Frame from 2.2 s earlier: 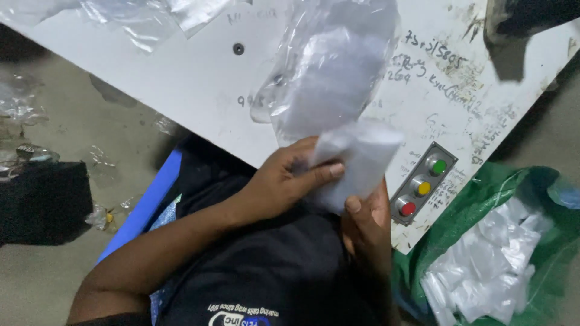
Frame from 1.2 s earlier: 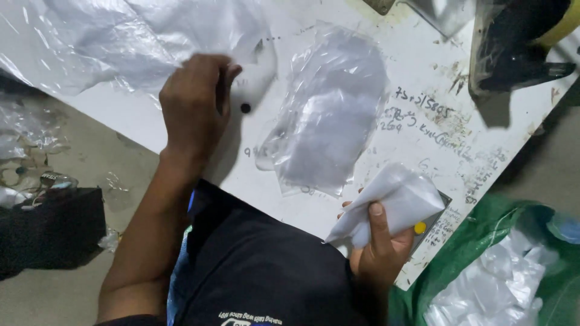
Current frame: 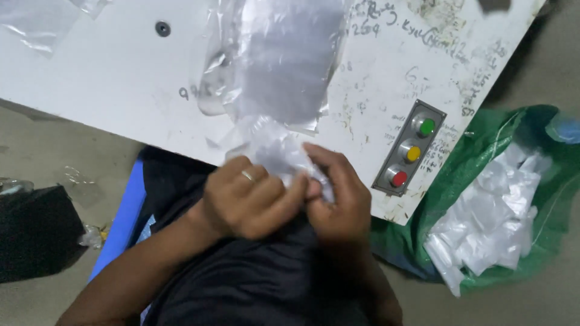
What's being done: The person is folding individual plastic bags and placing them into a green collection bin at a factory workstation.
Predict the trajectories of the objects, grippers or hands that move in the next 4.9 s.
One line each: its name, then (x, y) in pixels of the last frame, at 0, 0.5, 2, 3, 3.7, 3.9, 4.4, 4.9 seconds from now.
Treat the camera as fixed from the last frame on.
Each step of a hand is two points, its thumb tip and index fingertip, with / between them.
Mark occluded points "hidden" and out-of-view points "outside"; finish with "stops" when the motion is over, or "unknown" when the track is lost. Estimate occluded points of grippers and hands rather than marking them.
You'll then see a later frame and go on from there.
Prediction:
bundle of clear plastic bags: (304, 172) (324, 146) (332, 137) (329, 144) (342, 148) (393, 64) (378, 45) (363, 64)
single clear plastic bag: (267, 149) (295, 129) (331, 132) (329, 144) (342, 148) (393, 64) (378, 45) (363, 64)
left hand: (302, 174)/(300, 169) (358, 164)/(343, 155) (319, 114)/(320, 95) (319, 104)/(315, 111) (334, 139)/(338, 132) (386, 107)/(381, 105) (402, 90)/(398, 95) (410, 109)/(402, 105)
right hand: (304, 183)/(305, 150) (339, 180)/(334, 180) (307, 201)/(328, 170) (343, 142)/(361, 117) (374, 124)/(387, 105) outside outside (417, 98)/(403, 125)

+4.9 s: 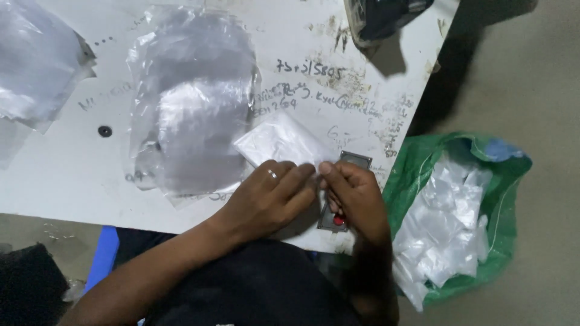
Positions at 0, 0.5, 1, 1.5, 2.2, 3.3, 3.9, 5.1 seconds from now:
bundle of clear plastic bags: (283, 145) (397, 193) hidden hidden hidden hidden hidden hidden
bundle of clear plastic bags: (193, 104) (193, 104) (207, 107) (289, 169) (227, 242) (306, 169) (297, 169) (233, 206)
single clear plastic bag: (283, 145) (397, 193) hidden hidden hidden hidden hidden hidden
single clear plastic bag: hidden hidden hidden hidden hidden (20, 63) (101, 117) (204, 160)
left hand: (316, 186)/(313, 180) (278, 182)/(279, 176) (190, 90)/(130, 61) (227, 187)/(210, 179) (209, 276)/(204, 209) (78, 87)/(58, 91) (87, 105)/(99, 107) (227, 166)/(224, 178)
right hand: (334, 164)/(327, 185) (395, 202)/(405, 209) (246, 205)/(263, 173) (257, 211)/(281, 165) (250, 243)/(232, 243) (262, 191)/(275, 175) (267, 186)/(291, 159) (243, 205)/(233, 193)

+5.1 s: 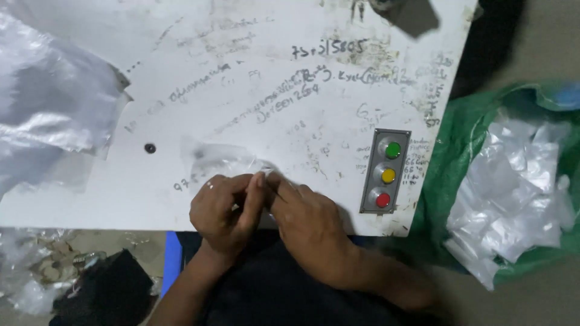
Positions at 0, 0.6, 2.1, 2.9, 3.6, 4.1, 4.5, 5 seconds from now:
bundle of clear plastic bags: (267, 204) (287, 196) (271, 159) (271, 153) (279, 177) (275, 177) (279, 192) (263, 196)
single clear plastic bag: (231, 165) (249, 166) (270, 150) (271, 153) (279, 177) (275, 177) (279, 192) (263, 196)
left hand: (251, 167)/(252, 179) (274, 173)/(274, 170) (264, 138)/(260, 114) (255, 151)/(237, 138) (275, 168)/(271, 164) (271, 157)/(267, 156) (273, 174)/(265, 168) (254, 178)/(247, 177)
right hand: (275, 201)/(263, 191) (277, 191)/(281, 155) (278, 161)/(279, 126) (303, 180)/(296, 171) (293, 189)/(295, 142) (282, 209)/(279, 179) (290, 176)/(293, 168) (324, 120)/(324, 108)

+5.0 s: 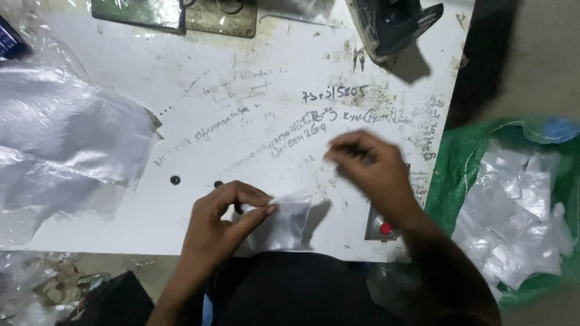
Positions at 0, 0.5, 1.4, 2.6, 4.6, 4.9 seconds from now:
bundle of clear plastic bags: (279, 225) (262, 191) (295, 210) hidden hidden hidden
bundle of clear plastic bags: hidden hidden hidden hidden (340, 32) (374, 134)
single clear plastic bag: (279, 225) (262, 191) (295, 210) hidden hidden hidden
left hand: (271, 208)/(265, 207) (266, 220)/(262, 225) (280, 215)/(279, 201) (272, 205)/(272, 195) outside (230, 130)/(223, 106)
right hand: (333, 156)/(333, 145) (431, 31)/(442, 53) (300, 203)/(311, 215) (420, 219)/(425, 207) (328, 62)/(374, 64) (376, 150)/(410, 124)

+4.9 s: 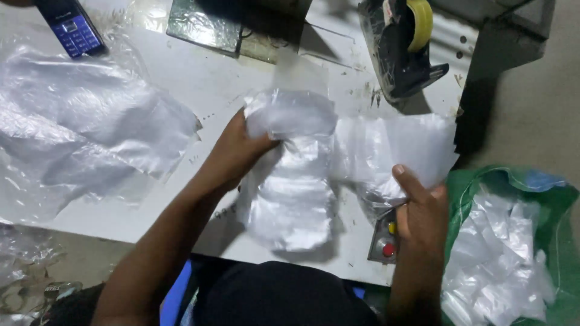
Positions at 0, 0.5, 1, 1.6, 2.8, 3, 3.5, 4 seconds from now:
bundle of clear plastic bags: (394, 156) (317, 266) (288, 297) (296, 251) (330, 252) (330, 251) (293, 256) (273, 260)
stack of clear plastic bags: (290, 168) (283, 155) stops
single clear plastic bag: hidden hidden hidden hidden (174, 168) (193, 184) (267, 246) (262, 232)
left hand: (281, 133)/(272, 114) (298, 271)/(284, 230) (274, 314)/(275, 278) (288, 263)/(291, 249) (196, 186)/(192, 189) (199, 193)/(201, 187) (260, 237)/(262, 248) (266, 241)/(264, 246)
right hand: (398, 167)/(423, 152) (362, 325)/(339, 306) (303, 291)/(290, 291) (303, 278)/(313, 245) (322, 258)/(337, 229) (322, 258)/(336, 230) (291, 264)/(297, 239) (281, 267)/(270, 250)

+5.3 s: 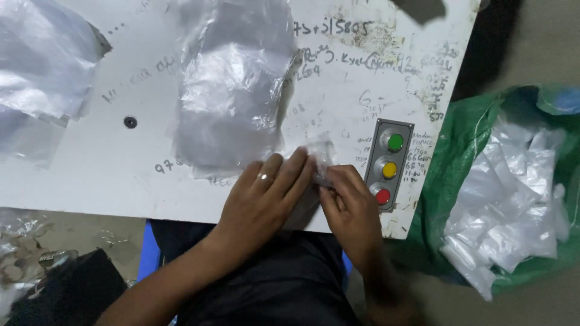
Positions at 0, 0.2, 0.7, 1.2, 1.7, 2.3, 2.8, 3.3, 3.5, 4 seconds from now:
bundle of clear plastic bags: (306, 190) (304, 178) (285, 214) (281, 218) (288, 167) (292, 152) (289, 152) (296, 150) (302, 148) (478, 223)
single clear plastic bag: (310, 177) (304, 174) (285, 214) (281, 218) (288, 167) (292, 152) (289, 152) (296, 150) (302, 148) (478, 223)
left hand: (291, 180)/(308, 162) (279, 169)/(290, 156) (284, 190)/(275, 188) (277, 182)/(266, 187) (295, 199)/(286, 203) (311, 182)/(307, 193) (309, 180)/(302, 194) (332, 184)/(320, 189) (333, 184)/(324, 186) (274, 220)/(269, 211)
right hand: (321, 185)/(322, 173) (286, 231)/(301, 206) (303, 204)/(303, 181) (304, 194)/(304, 178) outside outside outside (382, 143)/(401, 131) (343, 173)/(364, 176) (466, 233)/(500, 237)

